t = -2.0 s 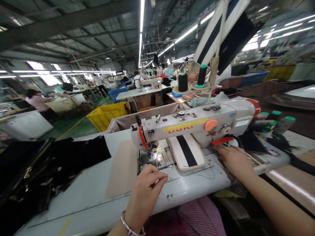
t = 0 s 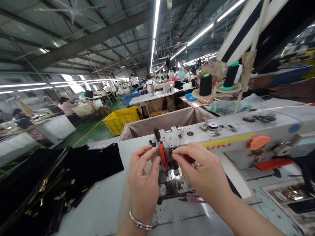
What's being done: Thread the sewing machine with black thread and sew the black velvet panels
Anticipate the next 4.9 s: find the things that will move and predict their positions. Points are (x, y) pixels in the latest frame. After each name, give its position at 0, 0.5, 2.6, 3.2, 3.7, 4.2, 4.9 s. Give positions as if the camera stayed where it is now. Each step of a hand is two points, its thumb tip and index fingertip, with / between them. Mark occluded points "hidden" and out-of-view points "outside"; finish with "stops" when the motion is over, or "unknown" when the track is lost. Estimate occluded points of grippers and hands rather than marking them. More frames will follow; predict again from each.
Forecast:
pink thread snips: (192, 198) (192, 198) (192, 198) (192, 198) (192, 198) (192, 198) outside
black sewing thread: (168, 152) (168, 151) (155, 186) (155, 180) (164, 174) outside (163, 230)
right hand: (177, 156)/(175, 159) (175, 151)/(172, 155) (156, 185)/(155, 194) (156, 175)/(160, 178) (165, 173)/(171, 181) outside outside

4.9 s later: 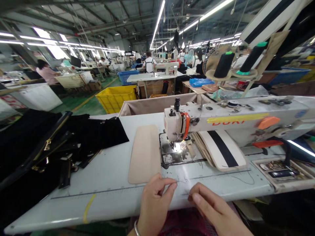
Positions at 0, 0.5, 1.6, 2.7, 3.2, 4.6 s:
pink thread snips: (192, 199) (190, 176) (177, 164) (180, 164) (180, 164) (184, 166)
black sewing thread: (181, 182) (183, 180) (168, 143) (171, 143) (171, 144) (174, 144)
left hand: (175, 185)/(176, 186) (178, 183)/(182, 186) (167, 144)/(168, 144) (169, 143)/(169, 145) (170, 144)/(169, 145) (172, 145)/(172, 146)
right hand: (196, 193)/(197, 205) (191, 177)/(193, 187) (180, 168)/(181, 163) (182, 167)/(182, 163) (182, 168)/(182, 163) (176, 145)/(178, 149)

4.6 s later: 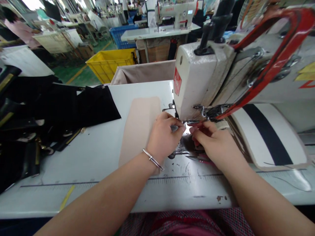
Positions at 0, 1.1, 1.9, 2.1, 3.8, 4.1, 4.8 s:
left hand: (183, 127)/(185, 128) (185, 126)/(183, 127) (188, 125)/(183, 126) (188, 124)/(183, 125) (186, 130)/(189, 131) (180, 124)/(183, 129) (177, 124)/(179, 130)
right hand: (192, 128)/(194, 134) (198, 129)/(197, 129) (198, 129)/(197, 129) unknown

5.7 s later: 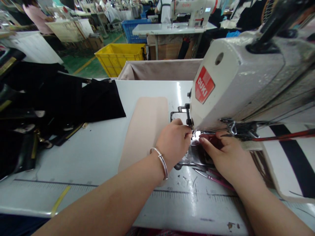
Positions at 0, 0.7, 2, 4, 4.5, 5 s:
pink thread snips: (211, 176) (211, 176) (200, 171) outside stops
black sewing thread: (194, 134) (196, 135) (207, 166) (194, 141) (205, 180) (195, 146)
left hand: (190, 132)/(190, 139) (191, 132)/(190, 140) (210, 168)/(208, 173) (188, 144)/(189, 149) (198, 179)/(204, 183) (195, 144)/(191, 140)
right hand: (204, 138)/(204, 141) (204, 139)/(204, 139) (228, 198)/(215, 181) unknown

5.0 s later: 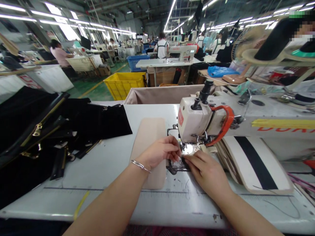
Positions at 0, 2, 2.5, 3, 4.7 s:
beige rounded panel: (150, 141) (155, 213) (208, 222) (199, 200) (188, 173)
left hand: (180, 149)/(178, 148) outside (193, 219)/(197, 192) (202, 185)/(199, 162) outside
right hand: (189, 162)/(184, 157) outside/(179, 205) unknown

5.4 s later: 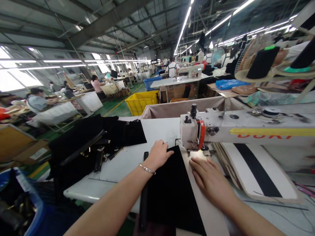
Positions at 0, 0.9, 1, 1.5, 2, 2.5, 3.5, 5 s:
beige rounded panel: (204, 200) (209, 198) (209, 198) (209, 201) (210, 202) (208, 186) (205, 180) (199, 162)
black velvet zippered panel: (167, 193) (176, 203) (176, 203) (177, 205) (176, 204) (172, 188) (174, 178) (173, 150)
left hand: (171, 152)/(169, 150) (187, 154)/(186, 154) (186, 154)/(185, 153) (189, 164)/(191, 158) (189, 164)/(192, 159) outside/(200, 214) (194, 193)/(198, 177) (187, 173)/(192, 171)
right hand: (196, 174)/(190, 163) (194, 170)/(190, 158) (194, 170)/(190, 157) (195, 170)/(191, 159) (196, 170)/(192, 161) (209, 217)/(201, 199) (211, 213)/(201, 198) (201, 186)/(196, 174)

